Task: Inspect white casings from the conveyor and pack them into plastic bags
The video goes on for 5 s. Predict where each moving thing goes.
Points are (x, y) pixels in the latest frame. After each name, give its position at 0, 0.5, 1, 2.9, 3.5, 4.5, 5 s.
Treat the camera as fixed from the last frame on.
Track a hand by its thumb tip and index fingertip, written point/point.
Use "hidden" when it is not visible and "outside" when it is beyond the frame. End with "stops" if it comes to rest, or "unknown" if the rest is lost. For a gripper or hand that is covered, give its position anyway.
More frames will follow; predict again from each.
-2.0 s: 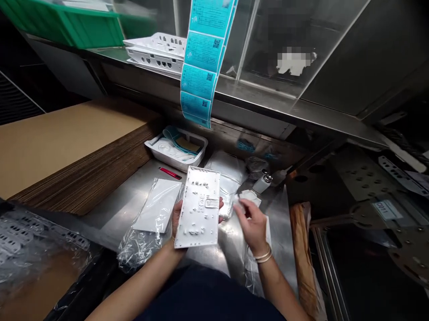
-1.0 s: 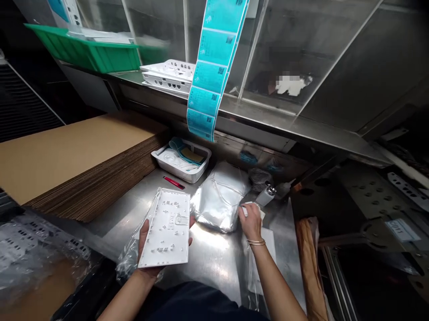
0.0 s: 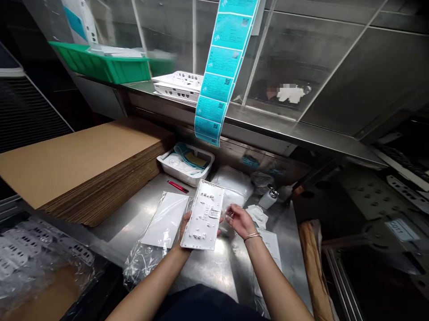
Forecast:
white plastic casing: (204, 215) (218, 226) (212, 235) (271, 264) stops
white plastic casing: outside outside outside outside (224, 244) (227, 238) (224, 234)
clear plastic bag: (227, 217) (224, 209) (205, 247) (273, 279) stops
left hand: (193, 212)/(211, 207) (208, 225)/(217, 212) (200, 250)/(211, 238) (239, 231)/(243, 231) (211, 222)/(220, 221) (216, 223)/(221, 220) (207, 215)/(215, 213)
right hand: (232, 205)/(232, 211) (237, 202)/(234, 201) (191, 298)/(185, 299) outside (253, 220)/(245, 217) unknown

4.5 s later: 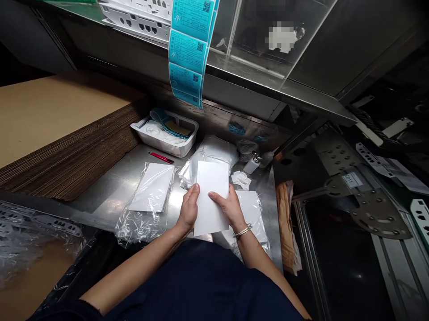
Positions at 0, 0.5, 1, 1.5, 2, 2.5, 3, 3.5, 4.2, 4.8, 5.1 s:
white plastic casing: (212, 196) (208, 194) (233, 194) (234, 206) (220, 203) (225, 207) (227, 209) (205, 207) (163, 185) stops
left hand: (201, 184)/(206, 183) (191, 179)/(200, 178) (236, 248)/(228, 195) (219, 229)/(209, 186) (208, 184)/(219, 189) unknown

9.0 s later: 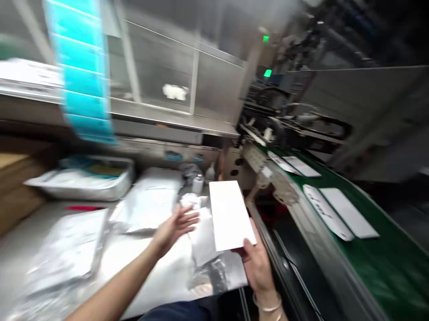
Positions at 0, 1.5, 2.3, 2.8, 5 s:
white plastic casing: (231, 215) (137, 228) (165, 224) (160, 222) hidden
left hand: (176, 208)/(191, 210) (107, 220)/(139, 214) (150, 263)/(144, 226) (138, 217)/(149, 219) unknown
right hand: (251, 243)/(255, 223) (140, 224)/(151, 212) (165, 227)/(170, 216) (176, 208)/(168, 212) unknown

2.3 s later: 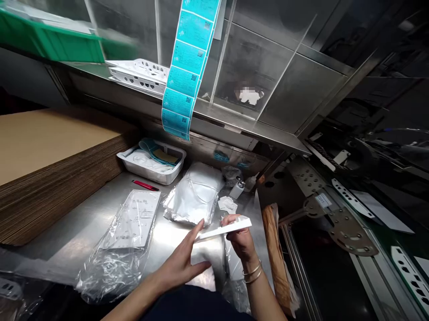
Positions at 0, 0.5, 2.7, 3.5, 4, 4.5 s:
white plastic casing: (223, 229) (216, 224) hidden hidden (187, 210) (184, 205)
small white wipe: hidden hidden hidden hidden (244, 182) (231, 182)
left hand: (206, 263)/(204, 223) (202, 213)/(208, 218) unknown
right hand: (226, 233)/(229, 223) (231, 214)/(220, 213) unknown

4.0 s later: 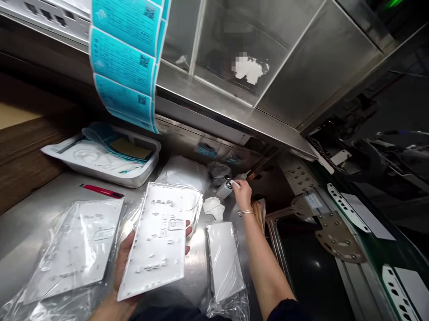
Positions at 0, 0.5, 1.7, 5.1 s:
white plastic casing: (156, 238) (151, 233) (69, 271) (225, 258)
clear plastic bag: hidden hidden (172, 210) (225, 278)
small white wipe: (234, 184) (219, 190) hidden hidden
left hand: (137, 230)/(165, 211) (120, 241)/(163, 217) (20, 291)/(78, 244) (218, 244)/(220, 245)
right hand: (236, 183)/(235, 182) (224, 195)/(223, 188) (167, 236)/(166, 232) (227, 251)/(227, 251)

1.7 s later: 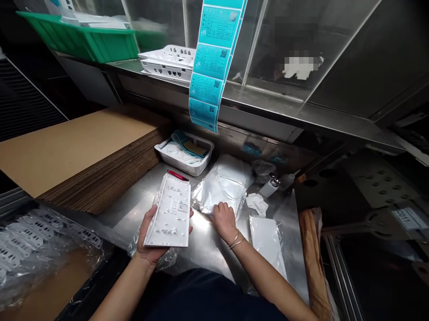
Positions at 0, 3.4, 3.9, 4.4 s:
white plastic casing: (170, 211) (267, 249) (274, 252) (274, 252)
clear plastic bag: (220, 196) (268, 268) (273, 266) (273, 266)
left hand: (156, 210)/(173, 198) (260, 232)/(262, 235) unknown
right hand: (217, 213)/(216, 211) (269, 239)/(269, 239) unknown

